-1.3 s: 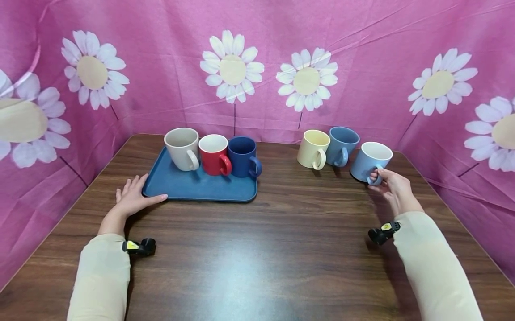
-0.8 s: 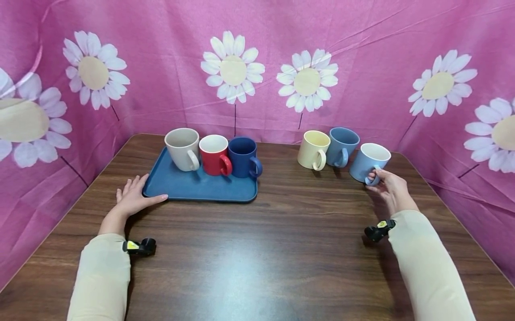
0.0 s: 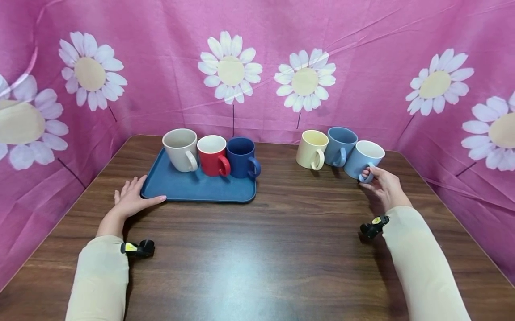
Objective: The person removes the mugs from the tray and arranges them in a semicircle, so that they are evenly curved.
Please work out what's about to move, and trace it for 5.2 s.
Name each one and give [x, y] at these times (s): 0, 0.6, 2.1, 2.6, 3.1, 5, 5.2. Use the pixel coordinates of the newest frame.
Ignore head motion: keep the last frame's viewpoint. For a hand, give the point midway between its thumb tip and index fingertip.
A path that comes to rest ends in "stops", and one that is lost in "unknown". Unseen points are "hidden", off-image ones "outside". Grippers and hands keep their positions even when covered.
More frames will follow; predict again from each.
right hand: [377, 168] [376, 167] [370, 177] [339, 168] [306, 163] [255, 162] [255, 163]

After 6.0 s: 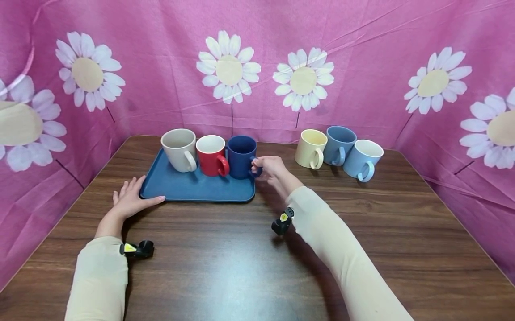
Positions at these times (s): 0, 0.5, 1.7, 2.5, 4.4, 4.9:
navy blue mug: [241, 157] [252, 153] [288, 159] [294, 158] stops
right hand: [256, 161] [268, 159] [304, 165] [310, 165] [316, 161] [311, 152]

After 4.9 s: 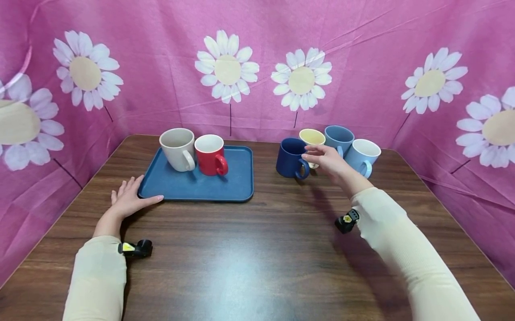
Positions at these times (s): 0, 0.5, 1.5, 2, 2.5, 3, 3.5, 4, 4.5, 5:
red mug with white interior: [210, 155] [210, 155] [210, 155] [210, 155] [211, 156] [216, 161] [218, 164] [218, 165] [219, 165] [225, 164]
right hand: [309, 152] [285, 146] [239, 152] [227, 159] [222, 162] [225, 167] [225, 170] [227, 171] [230, 170] [239, 174]

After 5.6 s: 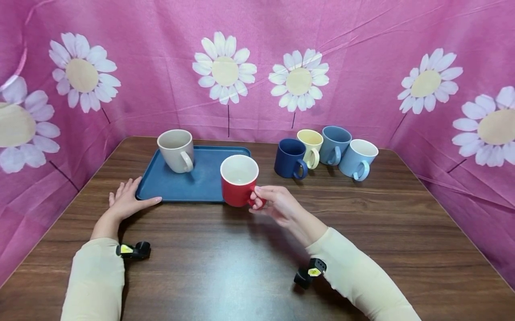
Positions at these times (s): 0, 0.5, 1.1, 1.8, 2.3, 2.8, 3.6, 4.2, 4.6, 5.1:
red mug with white interior: [239, 180] [261, 187] [300, 192] [337, 196] [364, 197] [386, 194] [395, 179] [388, 175] [385, 175] [383, 175]
right hand: [258, 194] [283, 203] [323, 210] [361, 214] [388, 215] [409, 206] [412, 185] [401, 180] [395, 178] [393, 176]

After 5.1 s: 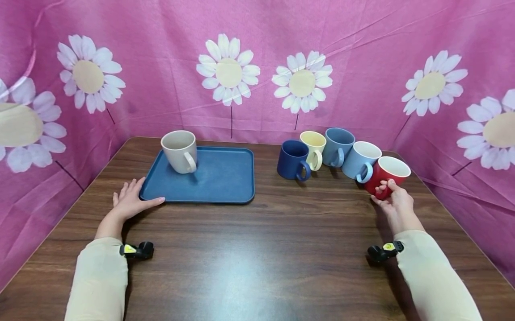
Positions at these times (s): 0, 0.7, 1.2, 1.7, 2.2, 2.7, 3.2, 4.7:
right hand: [397, 178] [395, 178] [399, 183] [404, 192] [393, 196] [361, 185] [323, 176] [234, 156]

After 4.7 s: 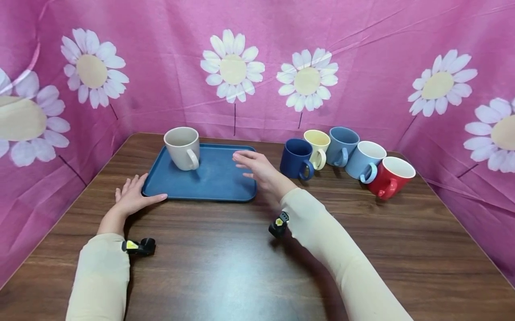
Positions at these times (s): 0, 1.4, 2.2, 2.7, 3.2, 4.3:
large beige mug: [183, 148] [183, 149] [192, 163] [199, 169] [208, 171] [250, 170]
right hand: [238, 154] [195, 156] [203, 172] [216, 177] [225, 182] [270, 184]

